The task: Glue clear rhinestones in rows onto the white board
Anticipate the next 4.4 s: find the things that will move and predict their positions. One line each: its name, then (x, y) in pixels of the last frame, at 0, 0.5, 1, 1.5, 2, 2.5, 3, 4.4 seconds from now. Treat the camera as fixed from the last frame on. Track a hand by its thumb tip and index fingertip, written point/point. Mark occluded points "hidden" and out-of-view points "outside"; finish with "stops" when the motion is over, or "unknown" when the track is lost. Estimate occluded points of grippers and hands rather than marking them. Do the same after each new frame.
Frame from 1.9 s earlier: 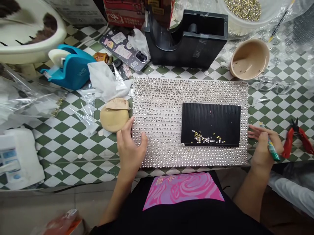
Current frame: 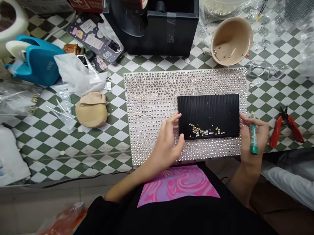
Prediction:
green wax picker pencil: (254, 135) (252, 144) (207, 144) (178, 142) (148, 137) (147, 136) (162, 99) (145, 142)
black grooved rhinestone tray: (209, 117) (199, 120) (159, 124) (154, 124) stops
left hand: (182, 135)/(181, 116) (167, 141)/(163, 119) (123, 141)/(118, 125) (120, 134)/(114, 118) (125, 129)/(120, 114) (125, 131)/(120, 116) (124, 130)/(121, 116) (124, 130)/(123, 119)
right hand: (244, 128)/(247, 119) (240, 135)/(241, 126) (196, 139)/(196, 129) (171, 134)/(164, 126) (135, 135)/(132, 137) (139, 134)/(132, 135) (152, 90)/(153, 93) (139, 141)/(129, 140)

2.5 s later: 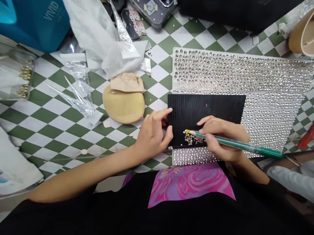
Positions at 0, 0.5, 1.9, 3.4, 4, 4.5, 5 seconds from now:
green wax picker pencil: (233, 143) (263, 96) (224, 149) (236, 156) (265, 123) (257, 101) (265, 116)
right hand: (204, 135)/(201, 137) (236, 80)/(231, 85) (201, 143)/(196, 143) (208, 147)/(201, 144) (234, 110)/(234, 103) (229, 92)/(227, 87) (231, 106)/(231, 98)

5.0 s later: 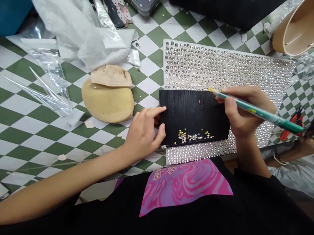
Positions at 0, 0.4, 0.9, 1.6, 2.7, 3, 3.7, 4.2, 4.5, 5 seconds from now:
green wax picker pencil: (255, 110) (230, 155) (256, 135) (248, 105) (238, 158) (235, 158) (240, 157) (257, 104) (251, 104) (248, 101)
right hand: (223, 102)/(223, 94) (205, 147)/(200, 146) (223, 121)/(223, 115) (221, 93)/(219, 89) (214, 146)/(211, 145) (212, 147)/(209, 145) (217, 143)/(212, 142) (233, 92)/(231, 87) (226, 93)/(225, 87) (223, 92)/(221, 85)

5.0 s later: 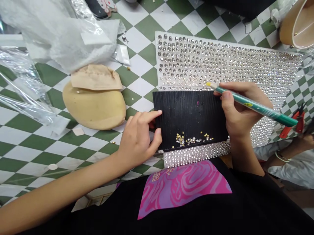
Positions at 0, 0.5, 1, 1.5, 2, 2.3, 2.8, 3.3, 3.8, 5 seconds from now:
green wax picker pencil: (252, 104) (248, 104) (228, 156) (227, 158) (229, 157) (233, 158) (231, 160) (231, 159) (231, 155) (244, 97)
right hand: (224, 93)/(222, 86) (219, 94)/(218, 87) (201, 145)/(195, 145) (201, 147)/(196, 150) (201, 147)/(197, 150) (203, 148)/(198, 151) (202, 147)/(197, 151) (202, 144)/(198, 148) (202, 144)/(197, 145) (214, 86)/(212, 82)

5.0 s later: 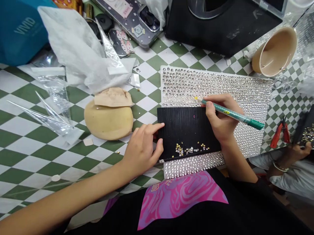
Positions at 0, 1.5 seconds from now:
green wax picker pencil: (229, 112) (244, 168)
right hand: (206, 104)/(204, 101) (219, 154)/(215, 154)

